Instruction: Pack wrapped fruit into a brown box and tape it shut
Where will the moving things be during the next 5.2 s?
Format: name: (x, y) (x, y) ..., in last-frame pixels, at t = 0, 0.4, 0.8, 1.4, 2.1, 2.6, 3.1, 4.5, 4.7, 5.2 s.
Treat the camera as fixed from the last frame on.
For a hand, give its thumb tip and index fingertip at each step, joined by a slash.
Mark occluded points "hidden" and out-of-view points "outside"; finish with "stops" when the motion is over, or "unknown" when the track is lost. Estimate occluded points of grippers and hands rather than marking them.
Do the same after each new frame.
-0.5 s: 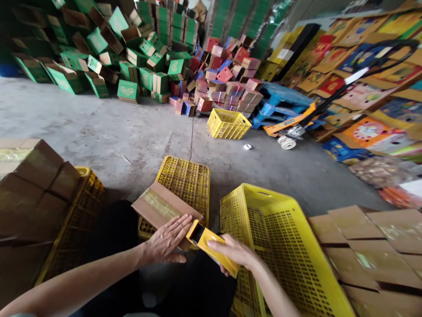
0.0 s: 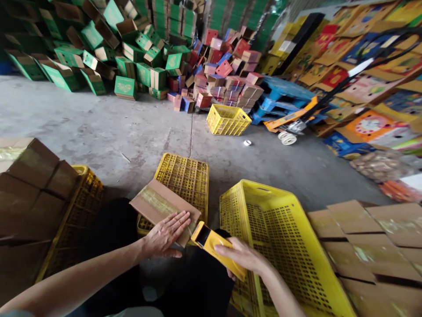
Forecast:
brown cardboard box: (165, 210) (165, 210) (166, 210) (177, 221) (189, 234) (174, 234) (173, 234) (182, 234) stops
yellow tape dispenser: (218, 249) (216, 251) (226, 259) (215, 247) (233, 250) (214, 239) (210, 251) (231, 261) (230, 262) hidden
left hand: (182, 258)/(191, 220) (187, 267)/(197, 225) (187, 263)/(195, 224) unknown
right hand: (214, 244)/(220, 252) (214, 245)/(217, 255) (222, 251)/(226, 257) (208, 242)/(217, 255) (227, 243)/(239, 249) (207, 231)/(219, 241) (204, 248)/(215, 256) (227, 255)/(235, 258) (227, 257)/(233, 259) unknown

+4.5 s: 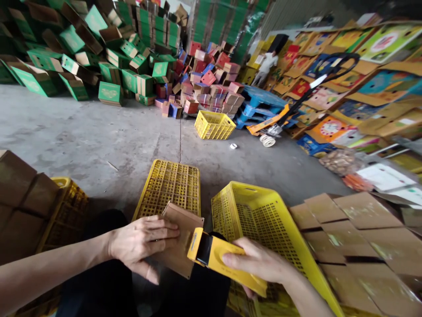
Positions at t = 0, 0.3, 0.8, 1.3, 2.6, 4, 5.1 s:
brown cardboard box: (178, 239) (179, 238) (180, 238) (177, 237) (181, 237) (165, 234) (164, 233)
yellow tape dispenser: (226, 260) (225, 260) hidden hidden (234, 269) (172, 220) (174, 225)
left hand: (158, 286)/(182, 242) (171, 289)/(194, 239) (175, 283)/(197, 237) (179, 301)/(199, 242) (178, 306)/(203, 250) (124, 206)/(138, 201) (148, 238)/(154, 208)

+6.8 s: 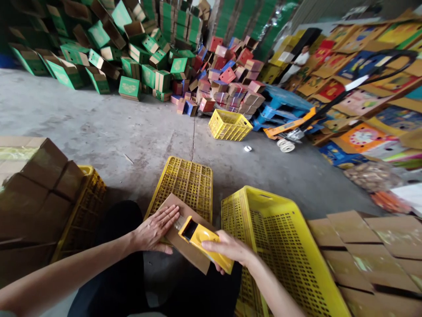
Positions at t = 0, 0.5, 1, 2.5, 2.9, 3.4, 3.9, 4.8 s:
brown cardboard box: (181, 232) (182, 233) (182, 232) (174, 226) stops
yellow tape dispenser: (206, 242) (206, 244) (213, 251) (203, 247) (203, 245) (210, 253) (209, 253) (214, 260)
left hand: (172, 255)/(181, 214) (178, 259)/(188, 221) (177, 258)/(188, 220) (169, 252)/(182, 216) (178, 263)/(186, 220) (178, 265)/(186, 220) (183, 269)/(192, 225) (187, 272)/(195, 230)
right hand: (202, 243)/(207, 250) (202, 243)/(206, 250) (209, 252)/(215, 257) (200, 249)/(202, 254) (199, 245)/(202, 253) (205, 252)/(208, 259) (206, 254)/(209, 261) (211, 261)/(213, 265)

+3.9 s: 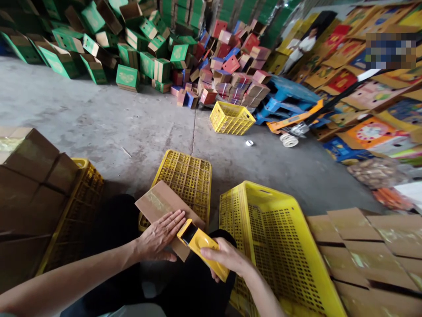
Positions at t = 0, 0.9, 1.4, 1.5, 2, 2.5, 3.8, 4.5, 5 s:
brown cardboard box: (169, 219) (169, 220) (169, 220) (170, 221) (170, 220) (169, 220) (172, 234) (174, 231) (179, 236)
yellow tape dispenser: (204, 248) (209, 255) (214, 263) (215, 263) (216, 263) (223, 272) (234, 300) (228, 280) (222, 261)
left hand: (177, 264)/(187, 220) (181, 266)/(190, 225) (180, 264)/(190, 224) (179, 265)/(192, 227) (182, 272)/(197, 232) (181, 273)/(199, 237) (167, 199)/(160, 206) (164, 195)/(162, 203) (154, 198)/(165, 210)
right hand: (200, 249)/(203, 256) (205, 257)/(207, 260) (214, 265)/(214, 267) (213, 265)/(213, 266) (216, 266)/(213, 268) (220, 274)/(220, 276) (236, 303)/(235, 301) (226, 287)/(227, 283) unknown

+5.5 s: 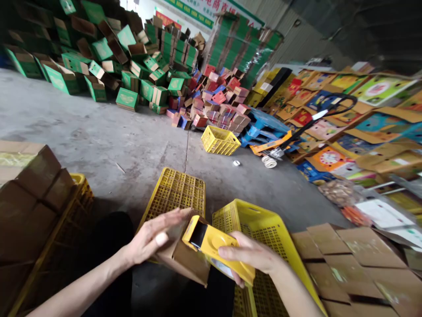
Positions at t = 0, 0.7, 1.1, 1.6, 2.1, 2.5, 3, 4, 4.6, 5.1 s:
brown cardboard box: (183, 249) (189, 248) (180, 242) (177, 237) (174, 232) (176, 232) (178, 234) (177, 243) stops
yellow tape dispenser: (218, 248) (221, 254) (218, 249) (209, 245) (211, 246) (210, 244) (212, 252) (215, 266) (214, 263) (219, 268)
left hand: (166, 232)/(178, 215) (169, 264)/(188, 241) (163, 255)/(180, 231) (157, 260)/(179, 229) (154, 254)/(174, 225) (167, 280)/(187, 222) (167, 275)/(187, 225) (166, 278)/(186, 232) (171, 289)/(188, 232) (167, 280)/(187, 229)
right hand: (219, 250)/(219, 249) (225, 261)/(224, 265) (222, 256)/(220, 258) (211, 250)/(211, 250) stops

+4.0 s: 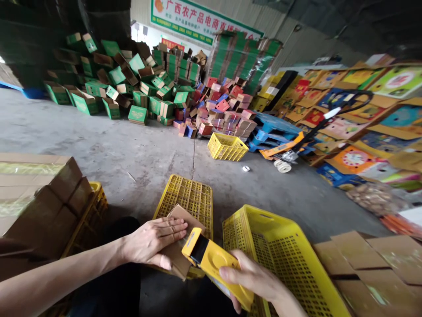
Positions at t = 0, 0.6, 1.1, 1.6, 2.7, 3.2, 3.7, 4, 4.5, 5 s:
brown cardboard box: (180, 241) (179, 240) (180, 239) (181, 233) (180, 233) (181, 232) (180, 236) (174, 234) (186, 245) (183, 250)
yellow tape dispenser: (218, 266) (216, 262) (222, 269) hidden (232, 276) (233, 279) (220, 273) (216, 267) (220, 256) (189, 241)
left hand: (170, 274)/(189, 231) (175, 286)/(191, 231) (170, 277)/(189, 228) (181, 285)/(200, 230) (188, 290)/(208, 239) (189, 288)/(208, 235) (182, 223)/(179, 197) (173, 213)/(171, 219) (165, 216)/(178, 228) (164, 234)/(169, 212)
right hand: (220, 268)/(220, 263) (219, 257)/(219, 260) (223, 263)/(222, 265) unknown

